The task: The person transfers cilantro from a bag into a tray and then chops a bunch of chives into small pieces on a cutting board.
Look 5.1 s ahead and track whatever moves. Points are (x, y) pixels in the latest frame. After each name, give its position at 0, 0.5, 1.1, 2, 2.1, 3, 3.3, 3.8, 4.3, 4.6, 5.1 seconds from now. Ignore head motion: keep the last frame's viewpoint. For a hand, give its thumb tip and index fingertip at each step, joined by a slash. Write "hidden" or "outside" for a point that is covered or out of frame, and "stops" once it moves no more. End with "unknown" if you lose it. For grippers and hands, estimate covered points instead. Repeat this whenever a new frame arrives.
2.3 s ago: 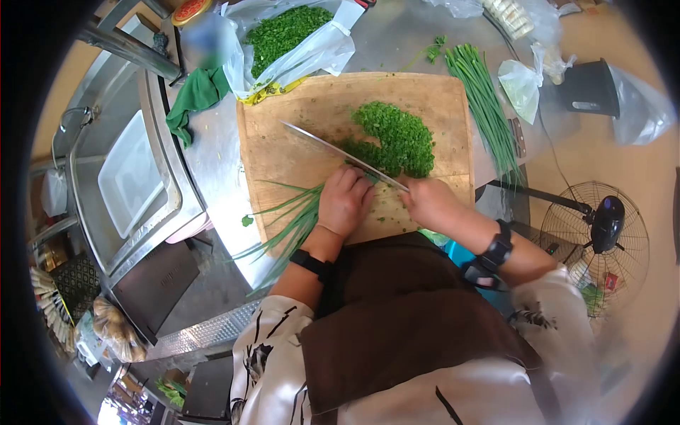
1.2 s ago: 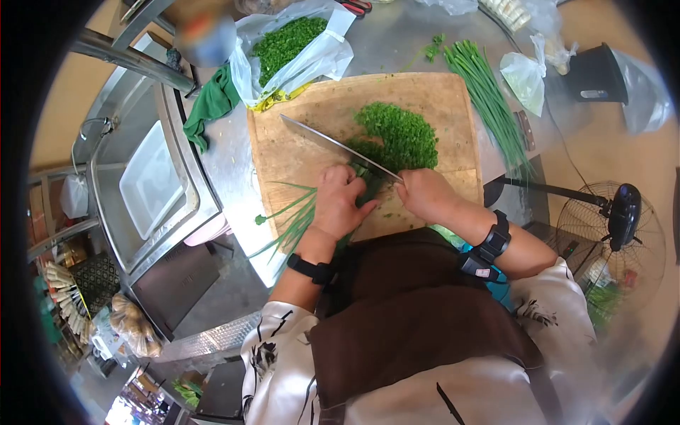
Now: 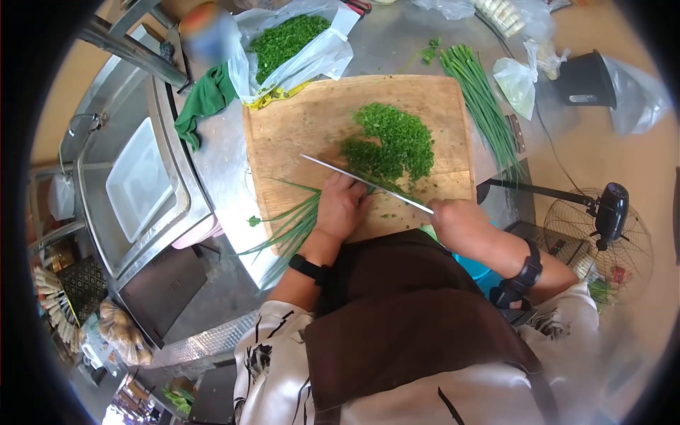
steel cleaver: (374, 185) (371, 185) (372, 186) (337, 167) (349, 167) (349, 173) (353, 151) (374, 139) (375, 145) (383, 175) (358, 154)
bunch of chives: (316, 211) (315, 211) (315, 213) (314, 214) (313, 215) (316, 213) (317, 208) (331, 195) (327, 195) (323, 195) (318, 200)
left hand: (369, 198)/(362, 195) (367, 200)/(363, 194) (367, 200)/(363, 194) (367, 201)/(363, 195) (367, 201)/(362, 195) (368, 199)/(363, 194) (370, 195)/(366, 191) (380, 183)/(365, 172) (377, 192)/(368, 187) (377, 184)/(374, 177) (370, 188)/(366, 186)
right hand: (429, 214)/(433, 214) (431, 214)/(434, 213) (432, 215)/(433, 213) (393, 197)/(398, 196) (404, 199)/(409, 198) (404, 210)/(410, 208) (402, 180)/(406, 180) (421, 178)/(424, 180) (425, 186)/(426, 187) (448, 216)/(446, 211) (412, 188)/(414, 186)

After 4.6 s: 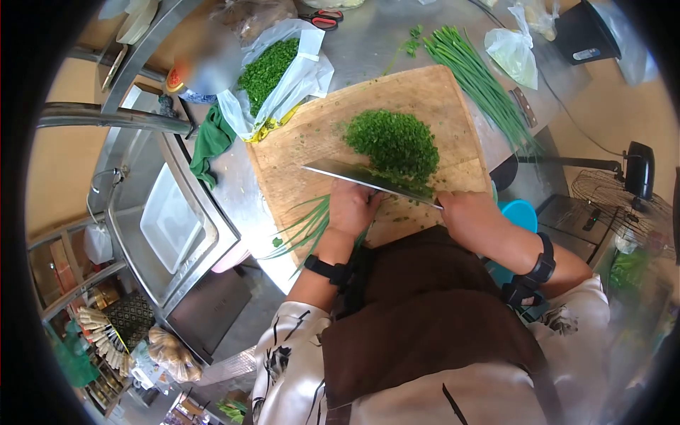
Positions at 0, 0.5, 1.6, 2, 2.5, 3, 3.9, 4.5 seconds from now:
steel cleaver: (378, 184) (354, 167) (347, 175) (380, 188) (375, 184) (355, 172) (353, 181) (347, 183)
left hand: (380, 191)/(374, 186) (374, 196)/(369, 195) (374, 196)/(370, 192) (374, 196)/(369, 192) (374, 197)/(370, 193) (373, 197)/(369, 196) (373, 198)/(368, 194) (370, 202)/(367, 200)
right hand: (451, 214)/(448, 209) (413, 191)/(416, 188) (415, 195)/(416, 191) (437, 207)/(440, 202) (436, 207)/(439, 201) (415, 196)/(419, 193) (410, 203)/(418, 201) (407, 204)/(411, 200)

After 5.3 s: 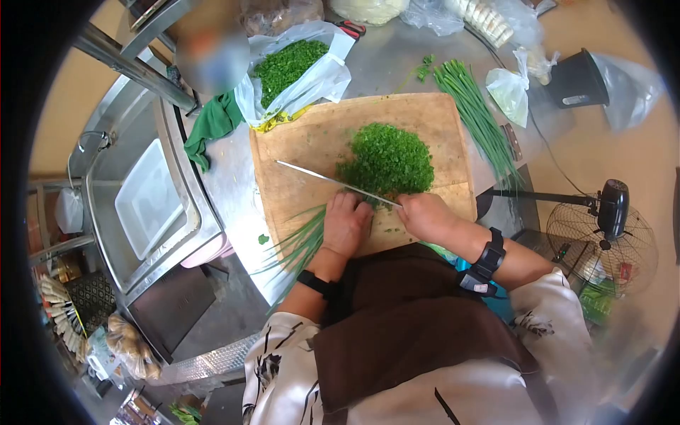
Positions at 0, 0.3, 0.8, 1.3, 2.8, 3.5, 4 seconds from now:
steel cleaver: (346, 186) (370, 201) (341, 185) (339, 193) (364, 199) (375, 161) (370, 163)
bunch of chives: (322, 227) (320, 230) (320, 230) (318, 233) (318, 235) (326, 210) (334, 209)
left hand: (370, 215)/(367, 208) (370, 217)/(367, 209) (366, 214)/(363, 212) (365, 216)/(362, 212) (364, 218)/(363, 214) (373, 196)/(370, 189) (372, 211)/(363, 199)
right hand: (398, 212)/(404, 210) (428, 228)/(430, 226) (394, 211)/(401, 210) (396, 217)/(399, 214) (419, 228)/(423, 227) (415, 195)/(421, 195) (413, 198)/(419, 199)

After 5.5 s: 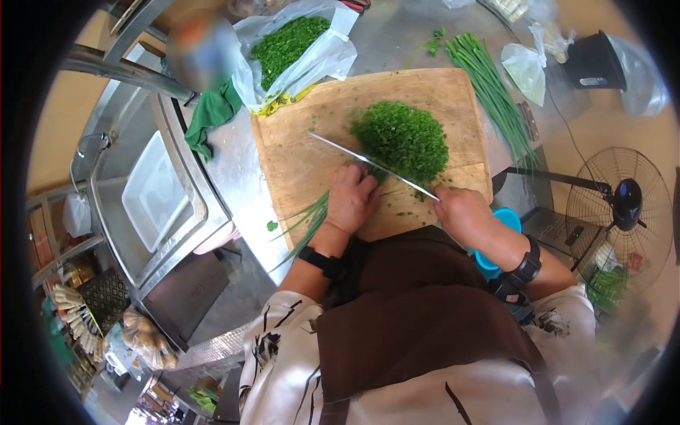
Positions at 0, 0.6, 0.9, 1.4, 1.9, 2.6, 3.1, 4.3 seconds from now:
steel cleaver: (380, 169) (384, 182) (351, 165) (370, 175) (379, 182) (348, 170) (366, 178) (358, 180)
right hand: (438, 204)/(443, 201) (446, 216)/(448, 210) (417, 193)/(418, 189) (432, 203)/(434, 200) (437, 208)/(438, 205) (407, 196)/(413, 196) (425, 207)/(427, 205) (415, 207)/(421, 205)

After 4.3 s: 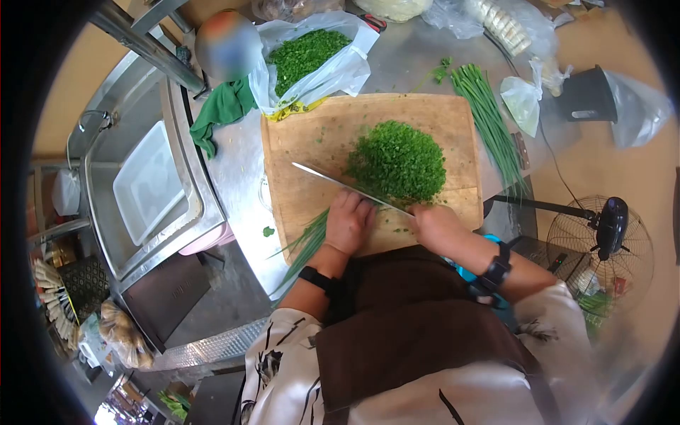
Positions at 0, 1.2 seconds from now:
steel cleaver: (361, 193) (351, 181)
bunch of chives: (324, 226) (355, 225)
left hand: (373, 208)/(371, 205) (350, 198)/(343, 193)
right hand: (414, 224)/(420, 222) (401, 211)/(406, 212)

